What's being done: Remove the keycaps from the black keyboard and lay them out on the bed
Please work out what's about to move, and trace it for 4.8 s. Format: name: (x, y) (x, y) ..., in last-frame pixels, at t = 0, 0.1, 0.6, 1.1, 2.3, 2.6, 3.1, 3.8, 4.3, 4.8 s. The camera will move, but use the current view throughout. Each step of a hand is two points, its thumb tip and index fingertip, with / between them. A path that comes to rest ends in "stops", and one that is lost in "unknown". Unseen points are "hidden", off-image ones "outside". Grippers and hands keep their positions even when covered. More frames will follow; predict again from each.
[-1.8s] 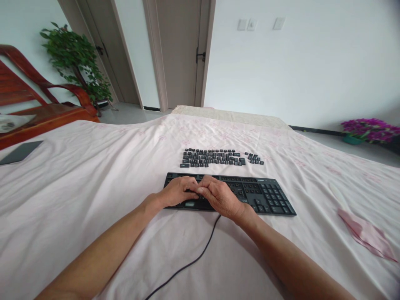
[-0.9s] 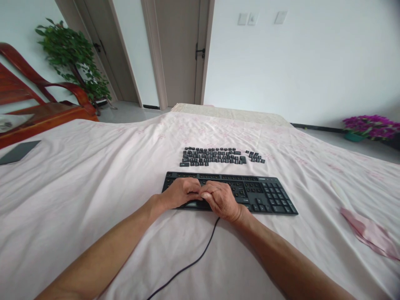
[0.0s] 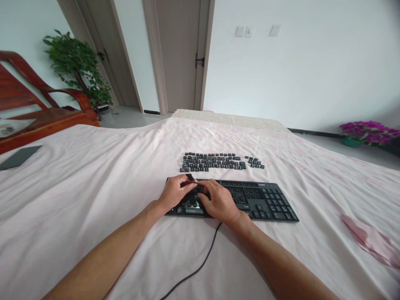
wire keycap puller with black handle: (189, 178) (185, 173) (181, 169) (183, 170) stops
black keycap: hidden hidden hidden (207, 182) (210, 182) (216, 176) stops
left hand: (195, 184)/(196, 182) (193, 180)/(194, 179) (190, 176)/(190, 175) (190, 177)/(190, 176) stops
right hand: (202, 195)/(198, 185) (200, 195)/(197, 189) (196, 199)/(194, 198) (210, 185)/(207, 183) (213, 183)/(209, 183) (217, 177)/(213, 173) (219, 174)/(214, 169) (220, 173)/(214, 169) (220, 171)/(213, 171) (222, 172)/(214, 168)

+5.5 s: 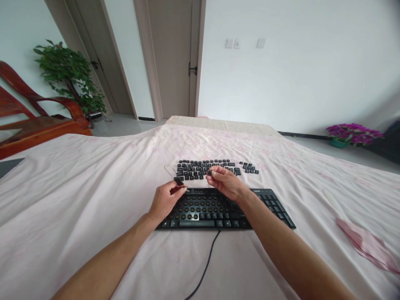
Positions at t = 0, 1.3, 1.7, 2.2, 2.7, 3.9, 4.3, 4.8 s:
wire keycap puller with black handle: (178, 181) (179, 181) (179, 181) (188, 187) (215, 193) (201, 208) (201, 208) (204, 205)
left hand: (186, 189)/(186, 188) (186, 189)/(186, 188) (186, 189)/(186, 188) (190, 193)/(188, 197) (193, 203)/(196, 202) (196, 210)/(200, 210) (199, 215)/(197, 214) (204, 216)/(200, 214)
right hand: (211, 173)/(212, 171) (210, 175)/(207, 174) (210, 176)/(206, 173) (199, 188)/(196, 180) (218, 189)/(215, 190) (204, 212)/(200, 216) (199, 213)/(198, 217) (205, 207)/(201, 213)

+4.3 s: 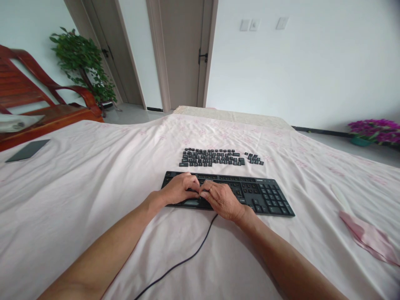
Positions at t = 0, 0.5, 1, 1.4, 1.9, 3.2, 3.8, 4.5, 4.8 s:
wire keycap puller with black handle: (204, 189) (206, 187) (205, 182) (201, 171) (197, 172) (193, 168) stops
black keycap: hidden hidden hidden hidden (207, 183) (210, 182) (216, 163) stops
left hand: (201, 196)/(200, 195) (206, 196)/(202, 195) (208, 190)/(206, 191) (203, 180)/(204, 180) (203, 180)/(204, 179) (200, 174)/(198, 175) stops
right hand: (201, 193)/(200, 197) (207, 188)/(203, 193) (207, 183)/(204, 186) (215, 177)/(210, 171) (208, 188)/(203, 180) (214, 187)/(210, 184) (220, 165)/(218, 164) stops

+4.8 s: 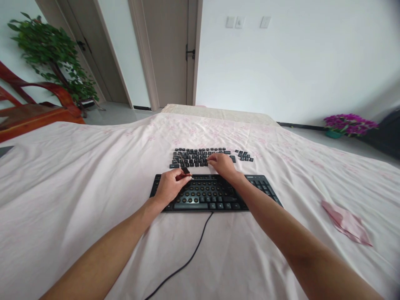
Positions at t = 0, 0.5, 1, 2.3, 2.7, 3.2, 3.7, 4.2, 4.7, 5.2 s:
wire keycap puller with black handle: (185, 170) (191, 180) (205, 189) (203, 187) (195, 175) (192, 185) (190, 176) (194, 177) stops
black keycap: hidden hidden hidden hidden (202, 182) (201, 186) (212, 173) (211, 163) stops
left hand: (191, 177)/(190, 176) (198, 186)/(197, 186) (201, 194)/(204, 193) (205, 193)/(202, 196) (199, 183)/(199, 183) (199, 186)/(201, 185) (194, 180)/(193, 180) (195, 182)/(194, 183) stops
right hand: (210, 162)/(208, 161) (197, 181)/(193, 180) (208, 184)/(206, 190) (206, 188)/(201, 191) (206, 183)/(201, 177) (200, 188)/(199, 188) (212, 173)/(211, 172) (214, 163)/(212, 163) (213, 161)/(210, 162) (214, 160)/(210, 160)

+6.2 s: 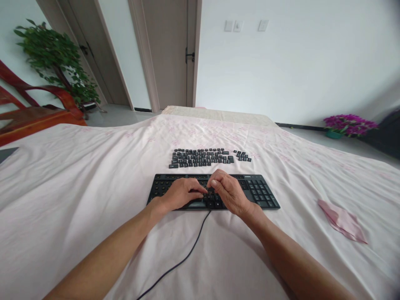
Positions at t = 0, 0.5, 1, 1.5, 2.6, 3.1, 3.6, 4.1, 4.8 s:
wire keycap puller with black handle: (211, 188) (208, 187) (209, 190) (205, 187) (199, 183) (193, 174) (194, 175) (195, 174) (217, 183)
black keycap: hidden hidden hidden hidden (206, 183) (217, 164) stops
left hand: (203, 196)/(208, 194) (204, 198)/(206, 198) (209, 197)/(206, 199) (207, 192)/(206, 193) (199, 182)/(202, 182) (196, 178)/(195, 178) (197, 178)/(195, 179) (197, 179)/(195, 180) (204, 190)/(206, 189)
right hand: (214, 180)/(211, 190) (208, 186)/(206, 194) (211, 190)/(206, 196) (208, 185)/(204, 189) (209, 187)/(204, 181) (219, 164)/(216, 163) (217, 163)/(214, 162) (216, 160)/(213, 160) (220, 176)/(216, 182)

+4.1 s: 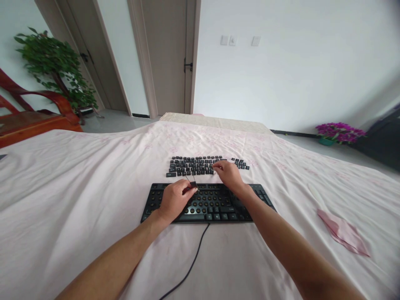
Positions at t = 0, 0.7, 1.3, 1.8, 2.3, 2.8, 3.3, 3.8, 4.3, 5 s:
wire keycap puller with black handle: (193, 184) (216, 194) (213, 202) (211, 202) (215, 206) (212, 201) (205, 193) (202, 195) stops
black keycap: hidden hidden hidden hidden hidden hidden (211, 200) (210, 199) (225, 182) (220, 172)
left hand: (195, 189)/(193, 191) (202, 201)/(205, 200) (209, 212)/(210, 210) (212, 212)/(209, 210) (215, 212)/(211, 211) (214, 206)/(211, 207) (207, 197)/(204, 199) (206, 196)/(210, 196) (203, 195)/(204, 194) (203, 196)/(204, 194)
right hand: (214, 169)/(211, 168) (219, 188)/(215, 193) (215, 201)/(212, 209) (210, 203)/(208, 211) (217, 204)/(211, 208) (216, 199)/(211, 202) (208, 202)/(206, 196) (211, 201)/(209, 200) (226, 183)/(225, 181) (222, 172)/(221, 171)

